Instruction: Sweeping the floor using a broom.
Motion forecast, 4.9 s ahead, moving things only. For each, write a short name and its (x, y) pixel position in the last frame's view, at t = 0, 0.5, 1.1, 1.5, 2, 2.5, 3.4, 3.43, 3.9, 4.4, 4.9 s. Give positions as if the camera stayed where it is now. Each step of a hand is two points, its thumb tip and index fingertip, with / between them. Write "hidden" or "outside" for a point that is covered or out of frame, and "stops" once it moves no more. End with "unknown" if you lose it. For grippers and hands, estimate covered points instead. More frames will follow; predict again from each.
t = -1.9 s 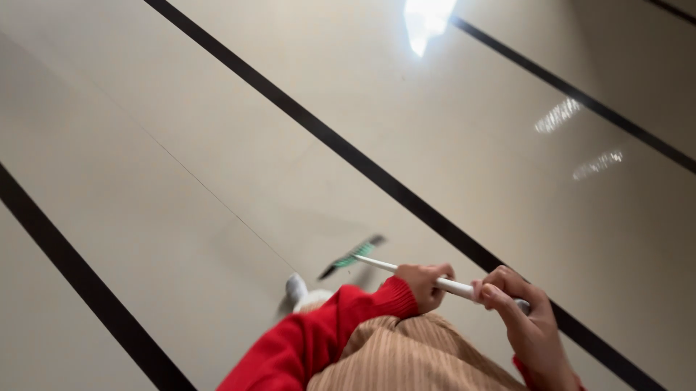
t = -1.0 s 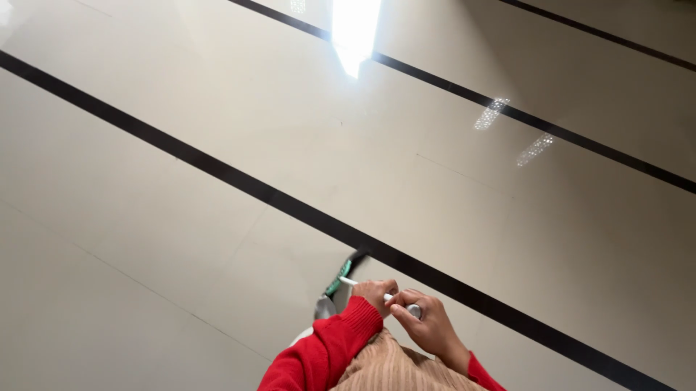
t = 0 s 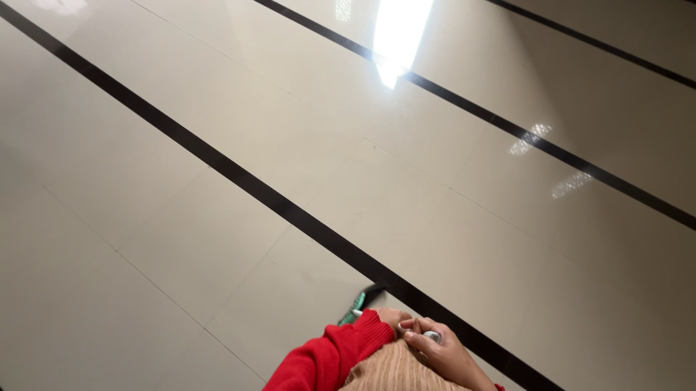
green and black broom with white handle: (358, 312) (356, 268) (425, 310) (382, 294) (403, 300) (418, 284) (476, 260) (478, 259) (420, 208) (517, 181) (468, 165)
left hand: (410, 332)/(411, 326) (391, 305)/(394, 300) (446, 355)/(456, 343) (412, 337)/(414, 329) (450, 344)/(457, 341) (450, 322)/(453, 311) (495, 305)/(501, 296) (490, 303)/(496, 293) (444, 246)/(447, 242) (550, 216)/(555, 213) (484, 203)/(487, 200)
right hand: (407, 333)/(412, 344) (400, 331)/(405, 334) (436, 352)/(437, 350) (413, 354)/(406, 346) (478, 367)/(466, 363) (462, 318)/(458, 321) (505, 286)/(502, 289) (493, 280)/(490, 281) (471, 234)/(468, 239) (591, 195)/(582, 204) (525, 181)/(520, 187)

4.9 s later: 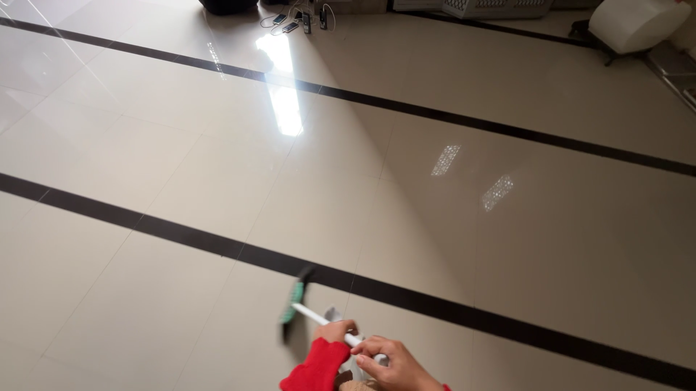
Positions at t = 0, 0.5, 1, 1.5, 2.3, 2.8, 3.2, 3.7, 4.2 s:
green and black broom with white handle: (313, 316) (379, 302) (337, 264) (350, 225) (328, 162) (380, 126) (308, 98) (276, 113) (314, 257)
left hand: (352, 339)/(356, 333) (434, 326)/(441, 315) (379, 286)/(383, 281) (406, 241)/(410, 236) (368, 192)/(370, 185) (395, 137)/(395, 138) (343, 99)/(343, 96) (279, 91)/(278, 92) (284, 236)/(285, 242)
right hand: (361, 359)/(360, 360) (456, 323)/(453, 325) (396, 282)/(397, 286) (422, 222)/(421, 230) (383, 173)/(386, 178) unknown

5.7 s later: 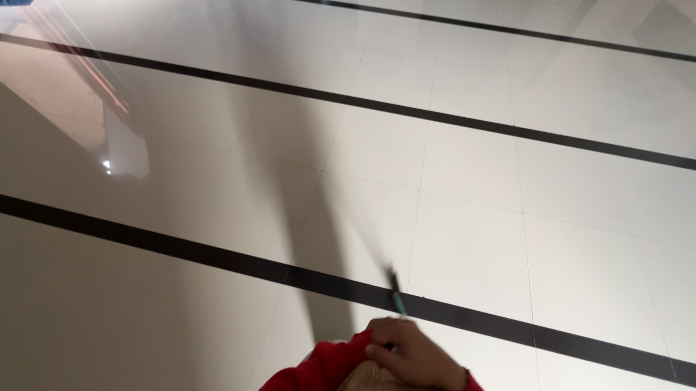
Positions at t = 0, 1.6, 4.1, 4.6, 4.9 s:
green and black broom with white handle: (401, 310) (344, 274) (386, 245) (368, 256) (399, 241)
left hand: (427, 347)/(420, 340) (390, 303)/(390, 296) (428, 286)/(432, 281) (399, 299)/(398, 293) (440, 295)/(440, 292)
right hand: (373, 346)/(392, 356) (392, 301)/(393, 296) (439, 282)/(452, 295) (394, 268)/(389, 266) (424, 262)/(429, 270)

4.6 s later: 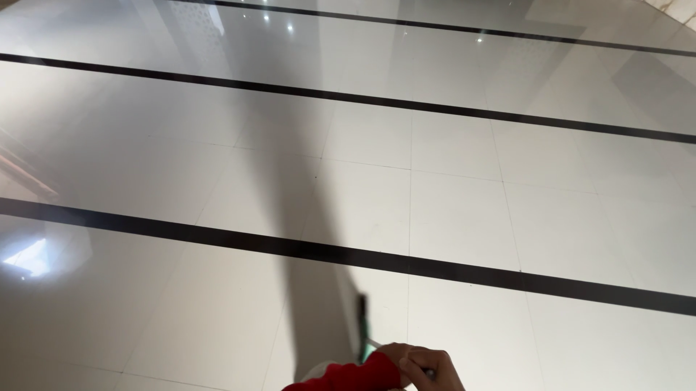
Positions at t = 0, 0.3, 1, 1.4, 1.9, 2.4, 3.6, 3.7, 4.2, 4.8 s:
green and black broom with white handle: (372, 343) (406, 328) (384, 334) (445, 304) (334, 304) (493, 303) (582, 389) outside outside outside
left hand: (414, 390)/(413, 380) outside/(465, 387) (430, 380)/(425, 374) (468, 364)/(469, 358) (387, 339)/(390, 329) unknown
right hand: (406, 361)/(399, 358) (442, 356)/(449, 365) (428, 362)/(432, 374) (447, 361)/(461, 378) unknown

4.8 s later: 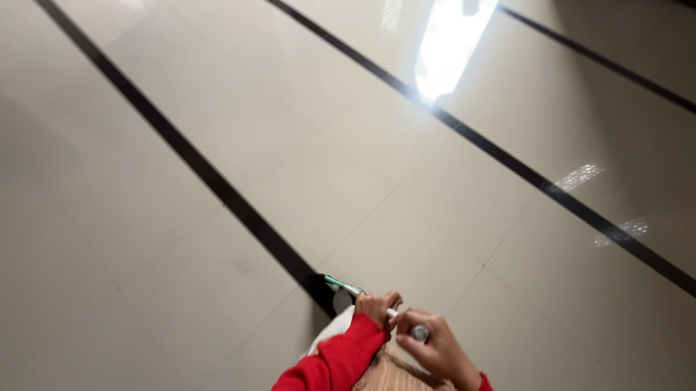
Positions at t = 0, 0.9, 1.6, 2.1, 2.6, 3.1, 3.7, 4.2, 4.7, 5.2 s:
green and black broom with white handle: (350, 289) (338, 311) (382, 296) (362, 275) (410, 319) (371, 295) (425, 298) (391, 250) (469, 187) (462, 145)
left hand: (400, 312)/(395, 304) (401, 329)/(401, 321) (438, 328)/(447, 319) (389, 315)/(395, 311) (471, 364)/(481, 358) (406, 334)/(410, 332) (461, 344)/(478, 337) (423, 290)/(425, 286) (516, 227)/(521, 223) (485, 180)/(492, 176)
right hand: (400, 337)/(405, 339) (412, 324)/(413, 331) (452, 314)/(455, 319) (391, 330)/(390, 337) outside (418, 361)/(420, 374) (480, 354)/(478, 360) (442, 296)/(439, 303) (566, 208)/(565, 222) (503, 152)/(500, 155)

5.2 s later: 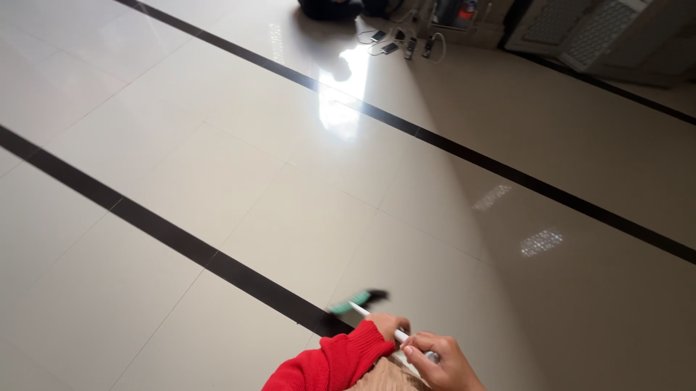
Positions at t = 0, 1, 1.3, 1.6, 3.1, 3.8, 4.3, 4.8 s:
green and black broom with white handle: (361, 311) (421, 195) (387, 170) (386, 152) (331, 121) (246, 227) (287, 321) (188, 331)
left hand: (399, 342)/(407, 329) (447, 223)/(449, 218) (418, 195)/(417, 191) (428, 166)/(427, 163) (317, 87)/(313, 89) (257, 199)/(256, 207) (246, 281)/(246, 293) unknown
right hand: (406, 349)/(404, 347) (445, 198)/(442, 201) (432, 180)/(430, 185) (436, 147)/(438, 153) (301, 28)/(307, 35) (273, 188)/(271, 180) (225, 267)/(232, 259) (187, 307)/(186, 298)

